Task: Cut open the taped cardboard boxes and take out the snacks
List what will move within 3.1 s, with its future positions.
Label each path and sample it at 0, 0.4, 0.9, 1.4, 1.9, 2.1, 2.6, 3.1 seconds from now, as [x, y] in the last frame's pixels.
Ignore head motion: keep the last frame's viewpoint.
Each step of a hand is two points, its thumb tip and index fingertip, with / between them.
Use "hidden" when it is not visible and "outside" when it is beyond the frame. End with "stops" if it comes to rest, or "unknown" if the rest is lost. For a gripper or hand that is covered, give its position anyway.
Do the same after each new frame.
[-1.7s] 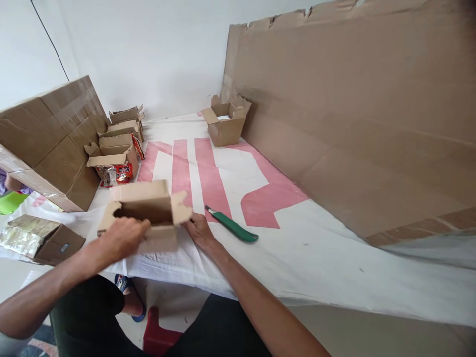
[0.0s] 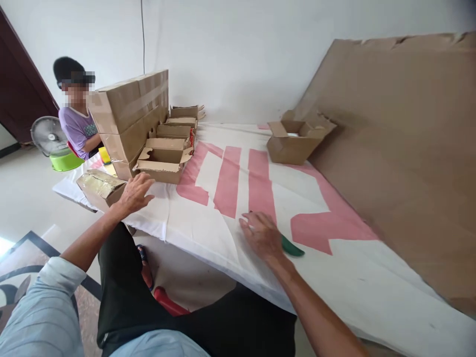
small cardboard box with yellowish tape: [102, 189] [117, 194] [138, 200] [173, 211] [187, 218] [189, 217] [188, 215] [184, 212]
green utility knife: [286, 244] [267, 229] [267, 227] [266, 228] [275, 240] [277, 239] [269, 235] [254, 217]
right hand: [242, 219]/[239, 220] [266, 235]/[271, 229] [270, 234]/[271, 227] [272, 236]/[272, 230] [276, 246]/[281, 237] [278, 246]/[283, 238] [273, 243]/[276, 234] [257, 221]/[253, 222]

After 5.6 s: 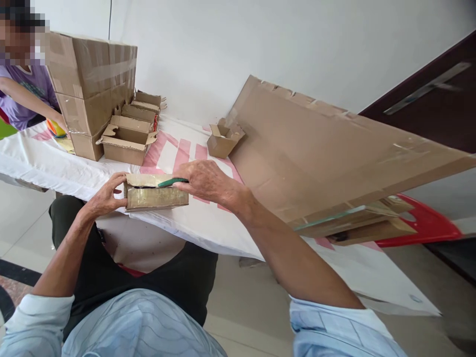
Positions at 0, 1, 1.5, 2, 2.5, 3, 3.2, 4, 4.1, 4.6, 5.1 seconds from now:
green utility knife: hidden [202, 201] [212, 180] [207, 190] [204, 197] [208, 203] [211, 206] [211, 206] hidden hidden hidden
left hand: [130, 202]/[137, 183] [130, 190]/[135, 179] [131, 195]/[138, 176] [130, 196]/[134, 167] [133, 189]/[136, 176] [135, 203]/[136, 171] [133, 202]/[135, 173] [147, 185]/[148, 177] [154, 189]/[151, 193] [137, 187]/[131, 176] [138, 213]/[135, 174]

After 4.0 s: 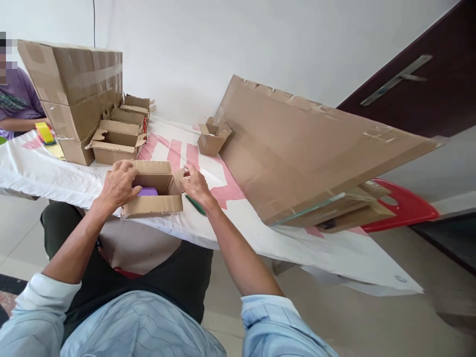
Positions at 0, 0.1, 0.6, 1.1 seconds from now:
left hand: [138, 188]/[139, 180] [145, 192]/[142, 196] [128, 191]/[122, 180] [130, 217]/[126, 179]
right hand: [179, 181]/[176, 170] [182, 183]/[180, 171] [173, 190]/[167, 191] [161, 196]/[159, 199]

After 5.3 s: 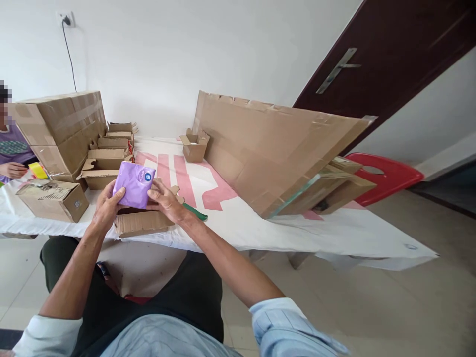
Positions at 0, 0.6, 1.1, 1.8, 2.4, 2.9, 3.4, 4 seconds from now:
purple snack pack: [134, 184] [139, 193] [141, 193] [135, 184] [133, 185] [133, 185] [117, 169] hidden
left hand: [128, 189]/[126, 180] [130, 199]/[126, 183] [133, 201]/[132, 192] [125, 191]/[123, 183] [130, 195]/[128, 188] [131, 196]/[127, 188] [116, 181]/[105, 169] unknown
right hand: [139, 194]/[142, 184] [146, 192]/[144, 181] [145, 186]/[148, 176] [142, 182]/[144, 165] [138, 182]/[138, 173] [138, 182]/[137, 174] [137, 178]/[139, 158] [169, 202]/[160, 192]

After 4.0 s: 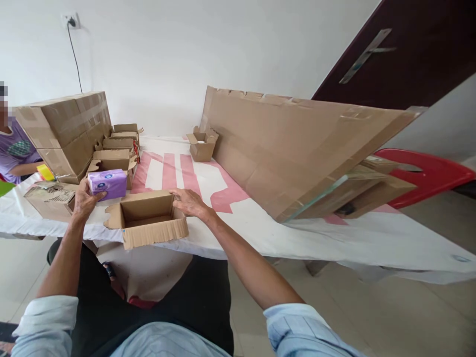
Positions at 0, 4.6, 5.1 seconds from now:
small cardboard box with yellowish tape: [151, 218] [135, 188] [115, 174]
right hand: [175, 204]/[165, 193] [169, 196]/[169, 207] [171, 198]/[173, 208]

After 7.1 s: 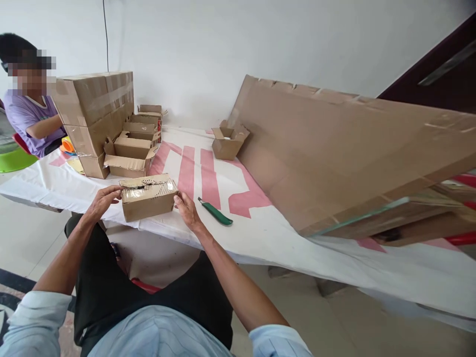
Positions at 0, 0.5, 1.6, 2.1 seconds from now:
green utility knife: [216, 212] [216, 212] [212, 207] [205, 194]
left hand: [123, 192]/[125, 190] [125, 193]/[126, 187] [133, 191]/[131, 185] [132, 199]/[132, 188]
right hand: [173, 195]/[169, 190] [172, 198]/[170, 191] [217, 215]/[216, 213] [210, 197]/[208, 205]

